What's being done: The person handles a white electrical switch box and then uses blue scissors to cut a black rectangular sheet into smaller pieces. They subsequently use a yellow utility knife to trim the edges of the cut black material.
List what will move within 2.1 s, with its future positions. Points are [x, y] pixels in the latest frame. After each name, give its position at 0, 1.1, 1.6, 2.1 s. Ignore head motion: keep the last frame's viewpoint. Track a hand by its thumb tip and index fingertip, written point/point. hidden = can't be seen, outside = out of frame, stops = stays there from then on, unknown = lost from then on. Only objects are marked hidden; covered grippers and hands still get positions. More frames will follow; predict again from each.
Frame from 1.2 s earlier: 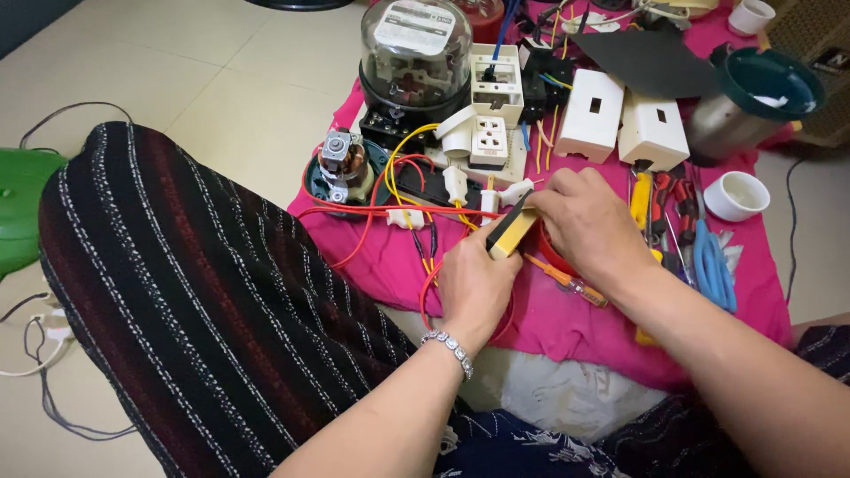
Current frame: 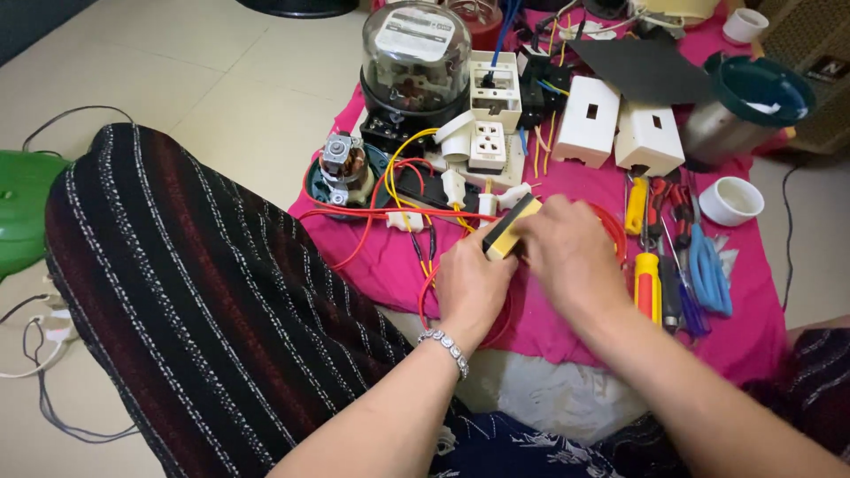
yellow power socket block: [515, 228] [515, 226] [513, 229] [510, 209]
small black rectangular sheet piece: [506, 222] [504, 219] [504, 222] [573, 191]
left hand: [509, 258]/[506, 226] [507, 256]/[502, 228] [511, 259]/[501, 227] [470, 198]/[497, 221]
right hand: [532, 239]/[516, 237] [530, 251]/[510, 249] [552, 221]/[537, 217] [570, 200]/[565, 189]

